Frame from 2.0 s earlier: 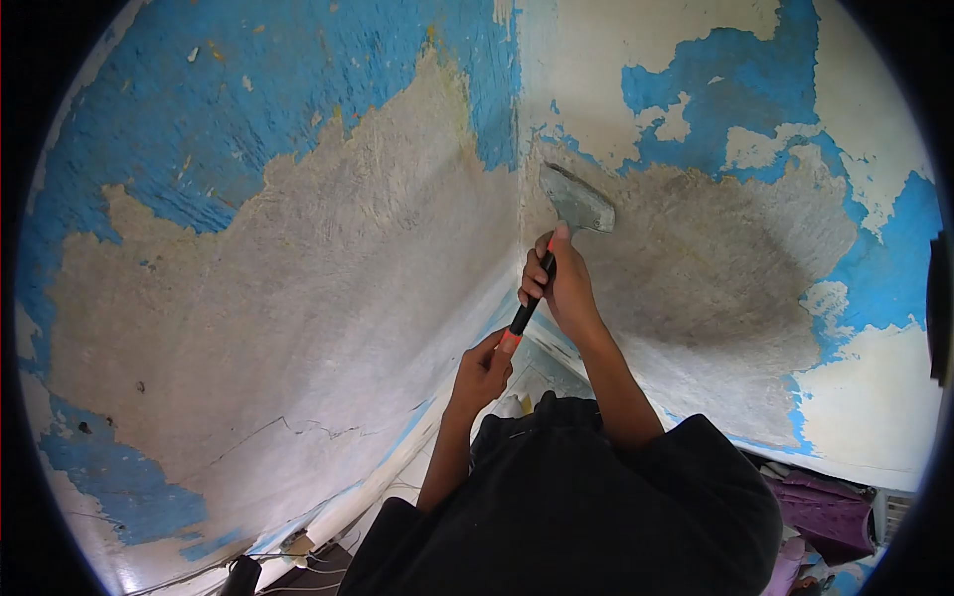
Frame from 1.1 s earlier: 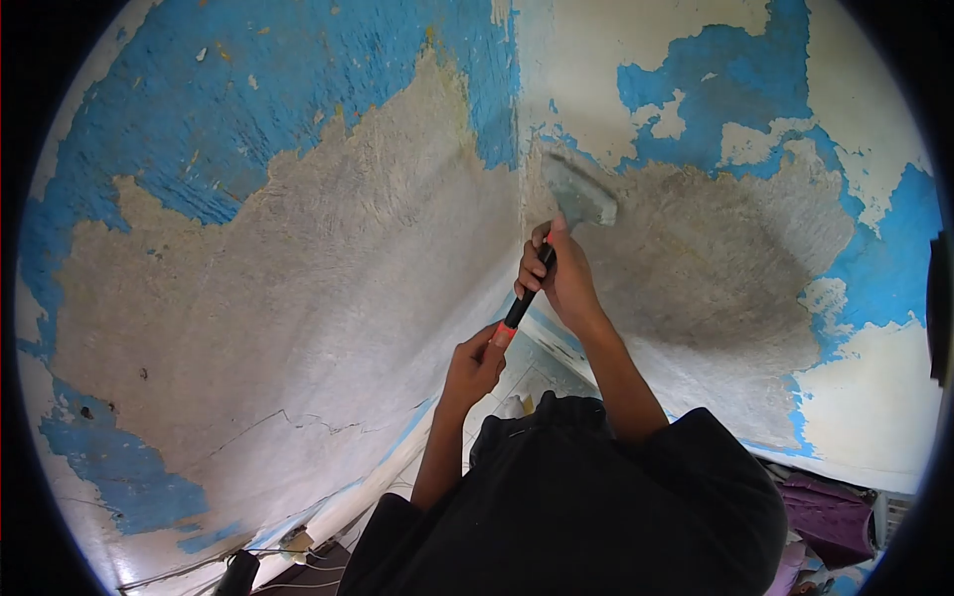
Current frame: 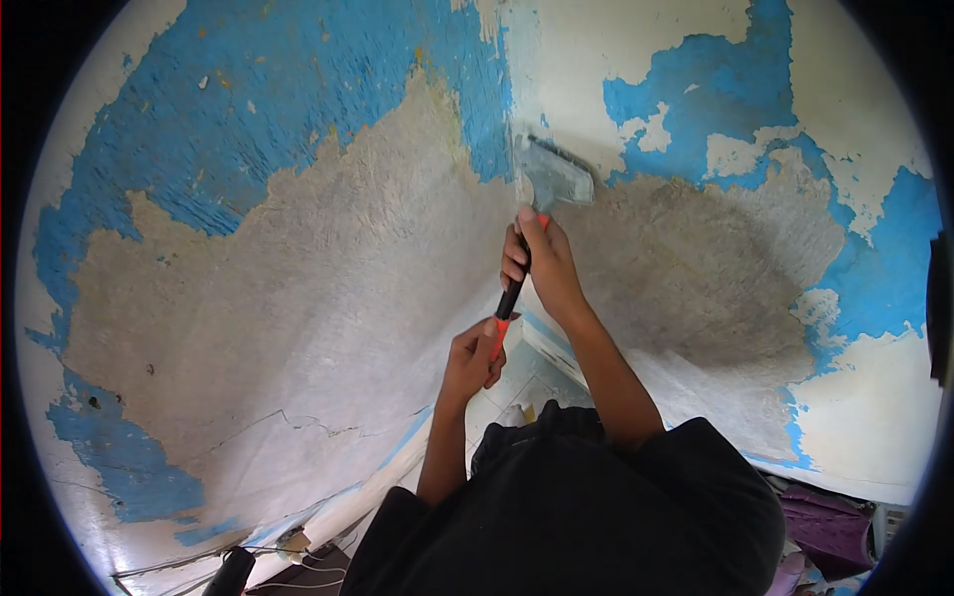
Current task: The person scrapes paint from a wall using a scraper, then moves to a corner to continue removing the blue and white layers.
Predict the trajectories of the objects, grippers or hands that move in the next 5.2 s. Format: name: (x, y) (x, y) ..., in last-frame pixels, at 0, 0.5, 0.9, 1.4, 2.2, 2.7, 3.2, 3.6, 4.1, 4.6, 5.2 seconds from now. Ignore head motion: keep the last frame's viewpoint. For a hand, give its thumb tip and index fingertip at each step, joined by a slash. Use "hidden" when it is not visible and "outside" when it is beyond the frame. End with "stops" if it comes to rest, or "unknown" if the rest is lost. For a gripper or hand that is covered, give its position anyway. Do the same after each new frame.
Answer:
paint scraper with black and orange handle: (537, 231) (534, 247) (543, 254) (554, 263) (578, 259) (584, 272) (603, 279) (610, 269) (625, 290) (615, 279) (604, 280)
left hand: (493, 320)/(515, 321) (496, 334)/(515, 333) (507, 336)/(521, 337) (520, 345)/(534, 341) (541, 357)/(557, 352) (550, 372)/(571, 368) (569, 396)/(599, 396) (587, 392)/(621, 399) (596, 416)/(630, 435) (591, 402)/(624, 416) (575, 397)/(607, 399)
right hand: (531, 212)/(526, 240) (531, 228)/(524, 254) (541, 239)/(534, 265) (554, 243)/(546, 271) (575, 237)/(569, 270) (587, 254)/(574, 284) (615, 258)/(589, 286) (617, 242)/(592, 269) (632, 251)/(602, 275) (623, 239)/(595, 265) (611, 241)/(589, 264)

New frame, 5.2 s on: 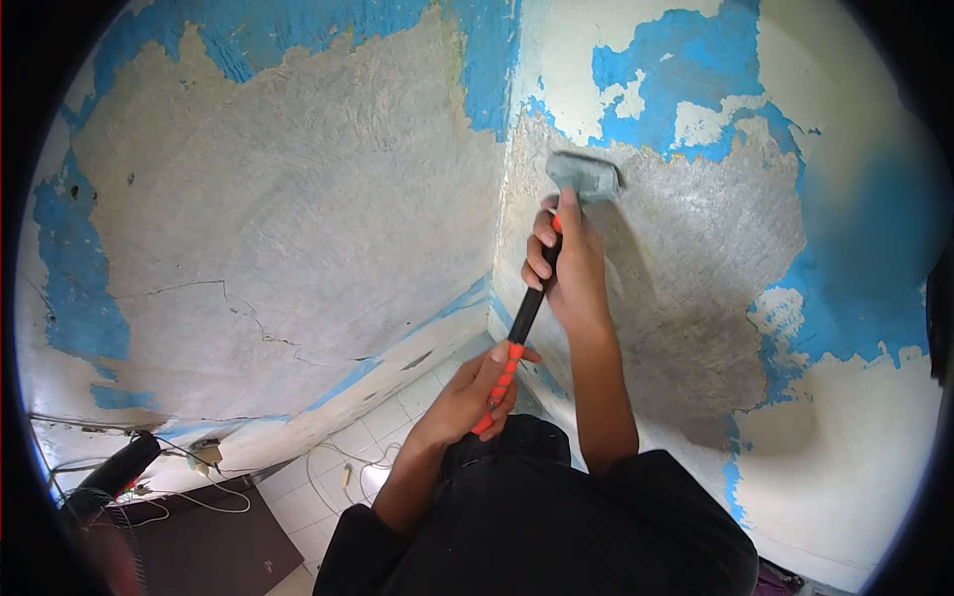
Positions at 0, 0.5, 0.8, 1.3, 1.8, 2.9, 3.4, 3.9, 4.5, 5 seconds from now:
paint scraper with black and orange handle: (556, 232) (551, 250) (545, 210) (564, 195) (548, 192) (529, 223) (532, 212) (532, 207) (528, 238) (541, 227)
left hand: (498, 341)/(535, 365) (531, 368)/(515, 386) (533, 336)/(515, 354) (531, 305)/(510, 328) (510, 313)/(490, 334) (456, 289)/(486, 318) (452, 281)/(481, 309) (453, 277)/(483, 310) (455, 296)/(481, 329) (462, 292)/(489, 325)
right hand: (571, 194)/(546, 215) (534, 240)/(539, 275) (526, 192)/(535, 233) (535, 170)/(544, 207) (516, 165)/(534, 211) (499, 200)/(509, 239) (498, 187)/(510, 228) (501, 179)/(510, 222) (501, 211)/(511, 251) (512, 196)/(522, 239)

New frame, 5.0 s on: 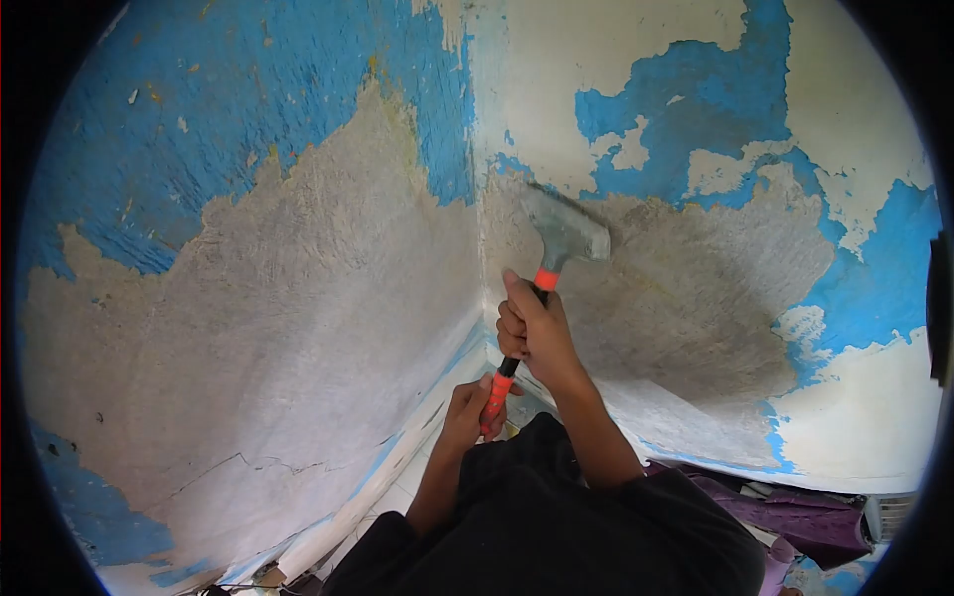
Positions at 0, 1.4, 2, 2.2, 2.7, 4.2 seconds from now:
paint scraper with black and orange handle: (543, 289) (538, 301) (537, 303) (538, 289) (538, 284) (540, 258)
right hand: (509, 274)/(533, 315) (503, 289)/(526, 328) (508, 287)/(532, 326) (506, 281)/(531, 319) (500, 269)/(524, 308) (504, 255)/(524, 299)

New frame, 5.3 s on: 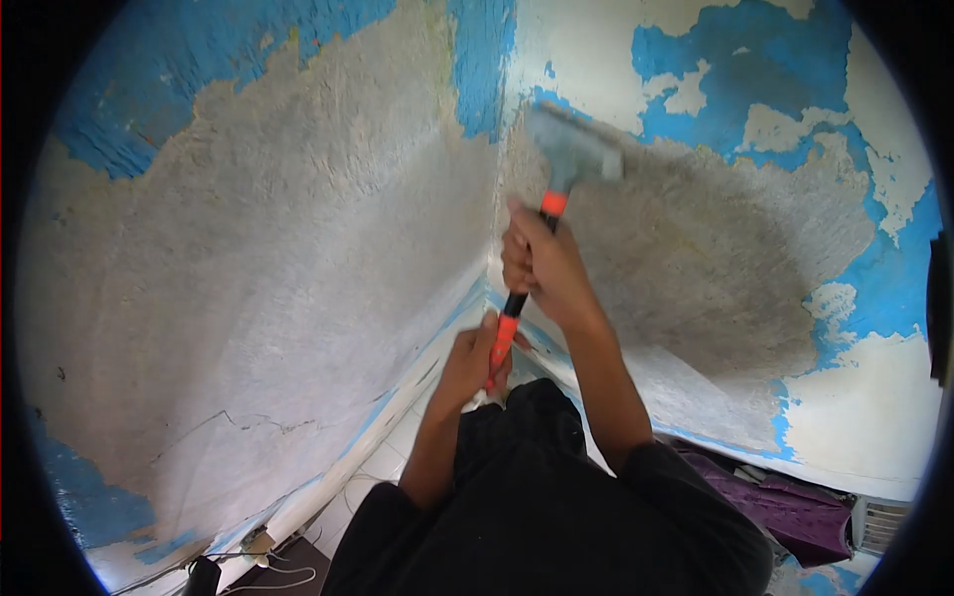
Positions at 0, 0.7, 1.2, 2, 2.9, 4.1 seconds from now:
paint scraper with black and orange handle: (550, 213) (536, 232) (538, 206) (535, 214) stops
left hand: (488, 308)/(524, 348) (476, 320)/(505, 356) (467, 303)/(499, 346) (470, 302)/(498, 349) (468, 301)/(497, 348) (472, 322)/(477, 301)
right hand: (513, 198)/(532, 241) (499, 213)/(516, 251) (497, 199)/(513, 240) (494, 200)/(512, 239) (494, 210)/(509, 248) (491, 198)/(507, 238)

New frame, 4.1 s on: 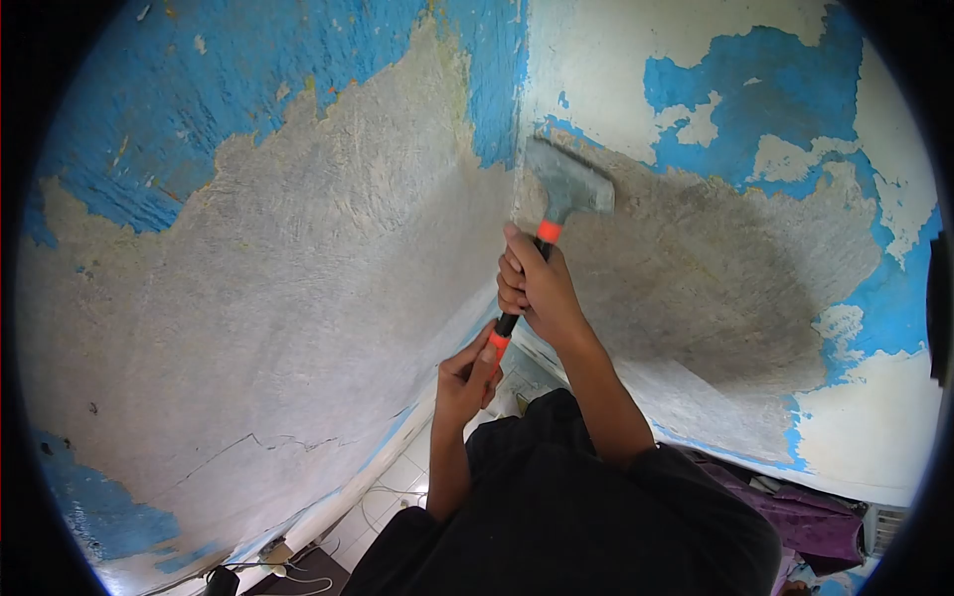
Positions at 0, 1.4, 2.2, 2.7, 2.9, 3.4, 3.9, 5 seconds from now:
paint scraper with black and orange handle: (546, 241) (542, 244) (567, 245) (563, 260) (566, 246) (566, 263) (568, 247) (564, 254)
left hand: (492, 346)/(497, 324) (490, 351)/(490, 325) (512, 353)/(511, 326) (509, 364)/(508, 337) (505, 355)/(504, 327) stops
right hand: (509, 228)/(525, 266) (510, 225)/(524, 267) (533, 235)/(548, 277) (528, 248)/(543, 285) (532, 231)/(545, 274) (531, 246)/(544, 285) (534, 233)/(547, 276) (530, 238)/(543, 279)

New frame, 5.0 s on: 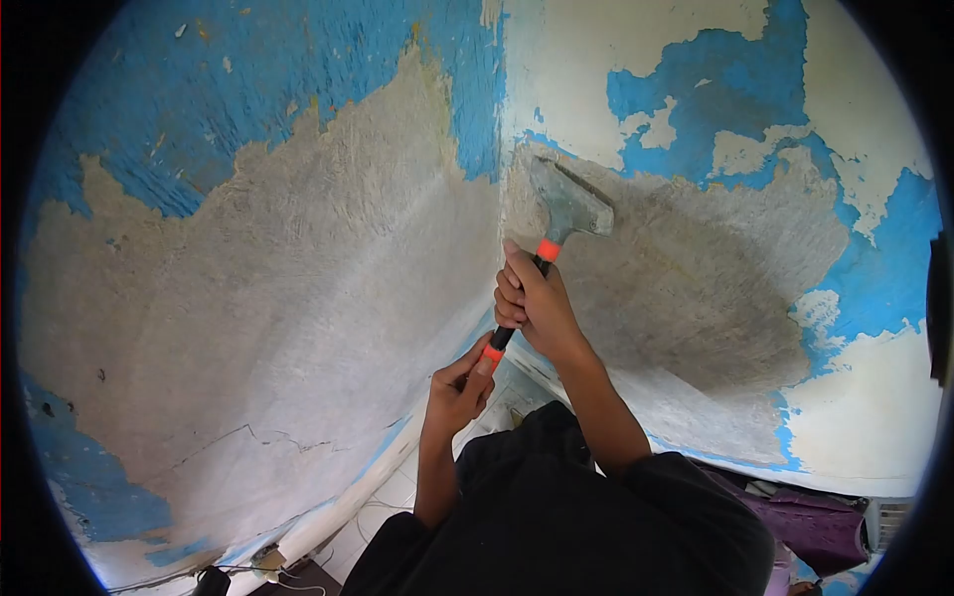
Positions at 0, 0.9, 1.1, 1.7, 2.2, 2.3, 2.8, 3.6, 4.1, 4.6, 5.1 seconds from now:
paint scraper with black and orange handle: (544, 259) (545, 262) (545, 259) (548, 262) (544, 250) (548, 256) (544, 245) (541, 256) (537, 241) (549, 258) (545, 251)
right hand: (510, 243)/(523, 282) (509, 242)/(523, 281) (510, 245)/(523, 283) (509, 242)/(526, 282) (508, 236)/(523, 277) (509, 240)/(523, 281) (512, 235)/(526, 275) (505, 242)/(517, 280) (501, 226)/(514, 267) unknown

